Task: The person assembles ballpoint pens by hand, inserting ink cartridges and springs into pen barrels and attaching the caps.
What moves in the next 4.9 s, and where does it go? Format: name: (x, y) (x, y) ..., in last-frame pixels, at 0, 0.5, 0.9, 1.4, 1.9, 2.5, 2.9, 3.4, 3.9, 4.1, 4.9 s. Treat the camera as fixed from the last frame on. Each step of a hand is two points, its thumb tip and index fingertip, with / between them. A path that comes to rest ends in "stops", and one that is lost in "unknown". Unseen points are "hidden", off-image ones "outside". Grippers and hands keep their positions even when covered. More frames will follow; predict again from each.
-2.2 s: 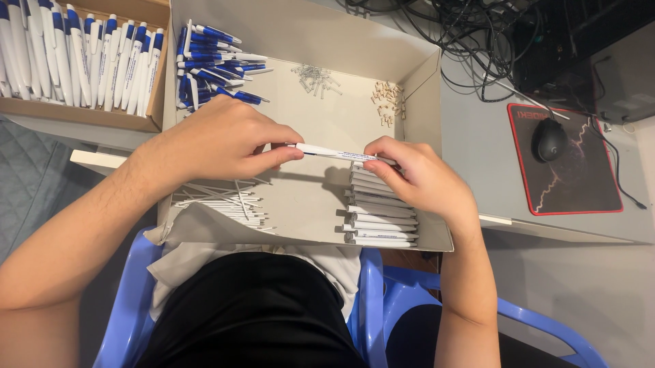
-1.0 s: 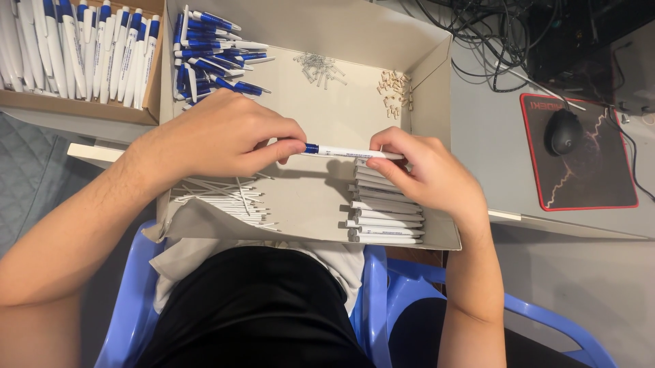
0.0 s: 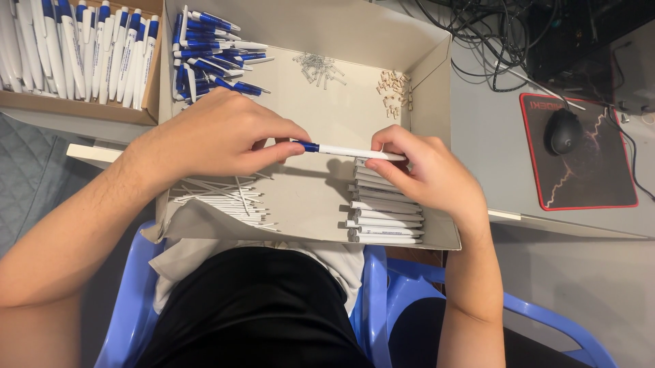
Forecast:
left hand: (296, 148)/(305, 148) (298, 159)/(308, 143) (297, 150)/(303, 145) (296, 162)/(309, 142) (295, 150)/(308, 143) stops
right hand: (370, 161)/(379, 156) (376, 155)/(376, 163) (369, 163)/(377, 161) (375, 157)/(375, 162) (369, 165)/(376, 160) (373, 160)/(372, 161) (367, 166)/(377, 159) (372, 161)/(374, 163) (372, 162)/(366, 159) (371, 164)/(369, 166) (370, 165)/(374, 159)

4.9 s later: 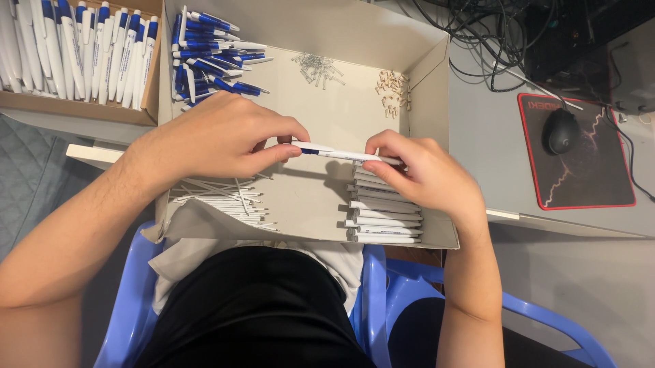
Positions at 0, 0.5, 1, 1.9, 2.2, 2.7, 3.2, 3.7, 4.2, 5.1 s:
white pen barrel: (359, 156) (363, 153) (369, 151) (372, 150) (389, 140) (402, 136) (383, 163) (378, 162) (372, 164) (372, 164)
blue pen cap with white clip: (306, 147) (305, 142) (285, 122) (283, 124) (263, 104) (231, 88) (216, 101) (220, 115) (236, 146) (225, 158)
thin white ink cartridge: hidden hidden (317, 134) (318, 132) (310, 114) (286, 78) (270, 95) (276, 116) (296, 151) (281, 159)
small metal spring: hidden hidden hidden hidden (343, 123) (325, 72) (308, 92) (314, 118) (334, 161) hidden
left hand: (292, 150)/(302, 149) (290, 146)/(298, 139) (268, 127)/(278, 119) (293, 132)/(300, 138) (280, 113)/(285, 120) (254, 96)/(251, 101) (236, 108)/(228, 112) (236, 124)/(232, 131) (260, 151)/(262, 155) (245, 152)/(251, 150)
right hand: (368, 165)/(373, 159) (371, 161)/(378, 156) (375, 159)/(385, 156) (379, 158)/(387, 154) (395, 148)/(400, 144) (412, 142)/(411, 141) (395, 182)/(396, 179) (395, 184)/(407, 187) (350, 173)/(353, 148) (322, 169)/(329, 174)

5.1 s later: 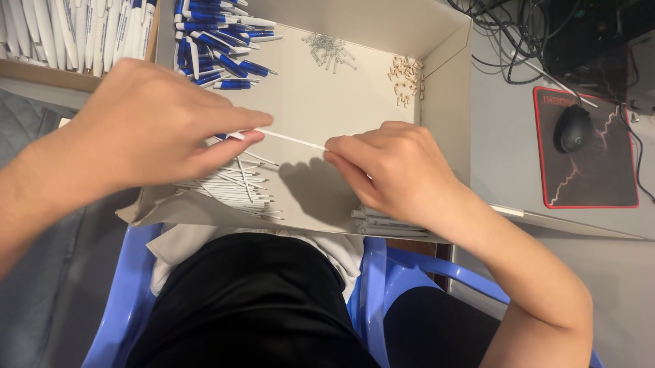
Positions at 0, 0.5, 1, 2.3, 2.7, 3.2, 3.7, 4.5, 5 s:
blue pen cap with white clip: (230, 135) (243, 157) hidden (299, 93) (299, 89) (299, 94) (286, 93) (233, 1) hidden
thin white ink cartridge: (291, 139) (282, 155) hidden hidden hidden hidden hidden hidden hidden
left hand: (253, 129)/(258, 128) (247, 153)/(209, 157) (229, 159)/(190, 156) (286, 91)/(302, 89) (283, 86)/(296, 85) (289, 103)/(298, 95) (265, 90)/(293, 83) (187, 37)/(194, 46) unknown
right hand: (335, 151)/(341, 158) (326, 155)/(338, 166) (352, 43)/(350, 52) (303, 117)/(290, 114) (302, 117)/(286, 113) (301, 122)/(287, 119) (302, 116)/(295, 123) (429, 52)/(428, 52) (423, 65)/(422, 68)

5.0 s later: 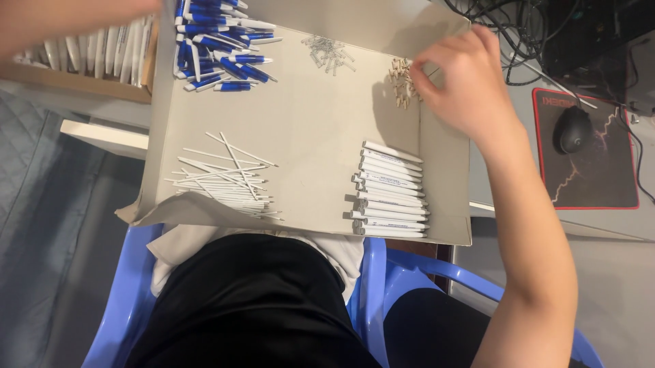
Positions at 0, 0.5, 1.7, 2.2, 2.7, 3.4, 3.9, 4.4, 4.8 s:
white and blue ballpoint pen: hidden hidden hidden hidden (258, 104) (345, 146) (347, 150) (356, 143) (352, 140)
right hand: (418, 70)/(418, 73) (400, 95)/(399, 99) (379, 139)/(379, 139) (380, 136)/(379, 136) (374, 142)/(374, 142) (354, 190)/(345, 179) (370, 190)/(366, 177) (382, 150)/(375, 151) (380, 139)/(371, 160)

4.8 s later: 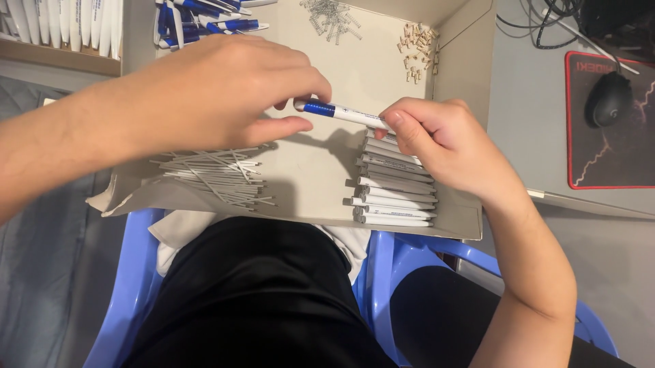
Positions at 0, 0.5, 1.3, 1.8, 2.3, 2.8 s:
white and blue ballpoint pen: (358, 118) (355, 100) stops
left hand: (306, 131)/(315, 103) (294, 111)/(310, 86) (297, 86)/(317, 77) (304, 99)/(316, 81) (299, 100)/(311, 105) (306, 99)/(326, 88)
right hand: (392, 115)/(381, 140) (391, 113)/(382, 113) (399, 118)/(393, 107) (405, 103)/(399, 135) (409, 106)/(403, 136) (399, 109)/(392, 123)

